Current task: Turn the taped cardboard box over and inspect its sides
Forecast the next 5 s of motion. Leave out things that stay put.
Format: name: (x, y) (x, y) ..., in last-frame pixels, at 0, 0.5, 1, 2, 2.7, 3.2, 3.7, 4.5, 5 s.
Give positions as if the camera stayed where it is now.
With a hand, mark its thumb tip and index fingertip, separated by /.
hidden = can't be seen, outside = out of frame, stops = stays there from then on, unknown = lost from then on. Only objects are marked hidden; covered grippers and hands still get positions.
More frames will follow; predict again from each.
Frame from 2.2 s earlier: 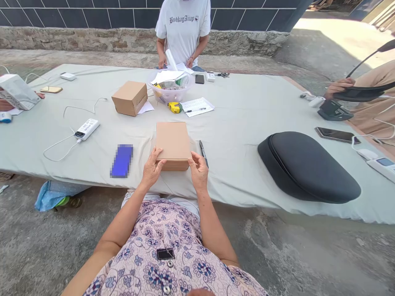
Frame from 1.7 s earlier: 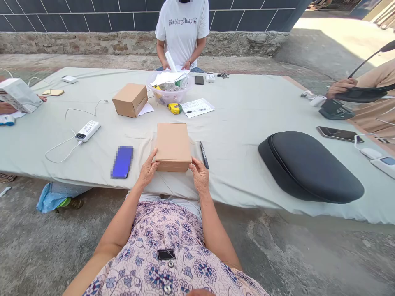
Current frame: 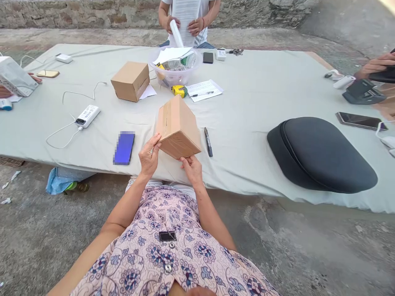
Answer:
taped cardboard box with scribbled corner: (178, 128) (182, 132) (187, 132) (185, 126) (188, 125) (188, 124) stops
left hand: (159, 143)/(160, 135) (168, 149)/(171, 146) (186, 169)/(193, 163) (158, 142)/(161, 132) (159, 144)/(164, 138) (161, 145)/(165, 137) (166, 141)/(161, 132) (169, 141)/(158, 120) (168, 139)/(163, 115)
right hand: (181, 157)/(181, 159) (205, 154)/(204, 148) (207, 147)/(224, 138) (208, 136)/(209, 125) (168, 135)/(168, 118) (169, 136)/(169, 119) (171, 133)/(171, 119) (197, 136)/(216, 124) (194, 144)/(212, 132)

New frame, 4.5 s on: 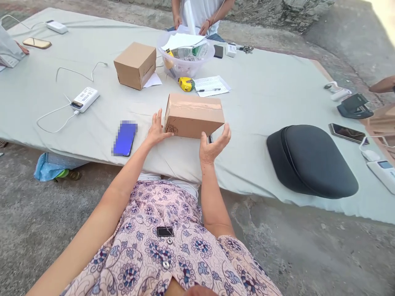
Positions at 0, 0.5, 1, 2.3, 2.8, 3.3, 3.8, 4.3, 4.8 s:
black marker pen: (210, 139) hidden hidden hidden (212, 146) (241, 151) (195, 141) (184, 144) (179, 147)
left hand: (172, 135)/(163, 112) (171, 133)/(168, 107) (170, 133)/(169, 104) (171, 136)/(168, 108) unknown
right hand: (202, 133)/(224, 123) (197, 141)/(217, 130) (199, 143)/(214, 132) (200, 143)/(214, 132) (209, 149)/(209, 141) (233, 153)/(240, 153) (191, 144)/(189, 138) (182, 143)/(180, 141) (178, 147)/(176, 145)

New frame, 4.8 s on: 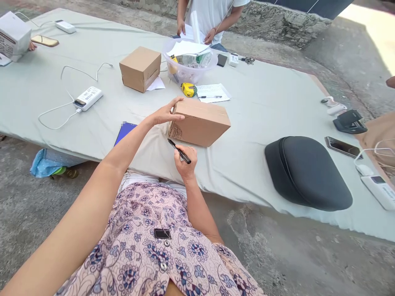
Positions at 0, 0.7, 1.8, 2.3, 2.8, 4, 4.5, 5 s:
black marker pen: (179, 150) (223, 150) (224, 149) (231, 145) stops
smartphone with blue screen: (125, 132) (130, 138) (147, 145) (167, 151) (175, 151) (127, 138) stops
left hand: (181, 120)/(184, 100) (127, 128)/(118, 119) (134, 140)/(135, 140) (156, 148)/(153, 147) (166, 150)/(161, 148) (143, 131)/(143, 126) (164, 135)/(169, 130) (161, 132)/(164, 130)
right hand: (178, 150)/(176, 148) (207, 153)/(217, 147) (214, 152)/(221, 146) (186, 159)/(184, 155) (170, 173)/(169, 165) (195, 154)/(199, 146) (199, 146)/(210, 135) (198, 151)/(206, 141)

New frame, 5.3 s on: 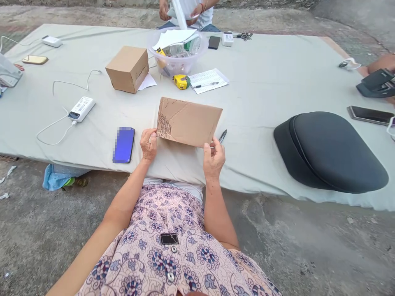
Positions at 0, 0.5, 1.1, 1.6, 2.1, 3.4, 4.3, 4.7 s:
taped cardboard box with scribbled corner: (188, 123) (188, 126) (188, 126) (183, 128) (186, 138) stops
left hand: (153, 133)/(158, 131) (164, 139)/(159, 134) (178, 143)/(158, 134) (169, 136)/(156, 130) (157, 130)/(154, 126) (159, 132)/(153, 125) (173, 136)/(153, 126) (165, 132)/(154, 123)
right hand: (206, 144)/(209, 137) (202, 145)/(210, 140) (185, 145)/(217, 135) (197, 141)/(210, 133) (221, 142)/(215, 134) (214, 145)/(224, 133) (198, 144)/(219, 127) (207, 142)/(219, 127)

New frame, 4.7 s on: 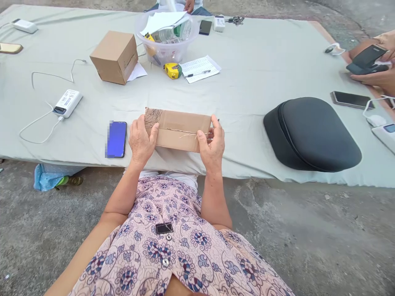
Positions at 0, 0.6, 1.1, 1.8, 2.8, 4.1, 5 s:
taped cardboard box with scribbled corner: (178, 130) (176, 131) (177, 126) (176, 121) (175, 121) (182, 117) (182, 116)
left hand: (157, 123)/(145, 115) (157, 124)/(144, 115) (158, 118)/(144, 109) (156, 122)/(137, 108) (158, 131)/(139, 116) (153, 130)/(148, 120) (163, 126)/(166, 125)
right hand: (199, 132)/(210, 116) (214, 114)/(206, 121) (207, 129)/(206, 115) (191, 137)/(206, 119) (200, 131)/(205, 117) (170, 127)/(167, 123) (170, 126)/(169, 127)

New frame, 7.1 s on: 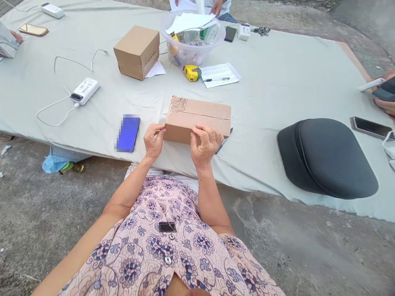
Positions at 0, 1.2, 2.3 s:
left hand: (165, 128)/(165, 128) (191, 130)/(192, 125) (183, 133)/(174, 118)
right hand: (194, 132)/(192, 130) (222, 133)/(218, 128) (221, 135)/(218, 128)

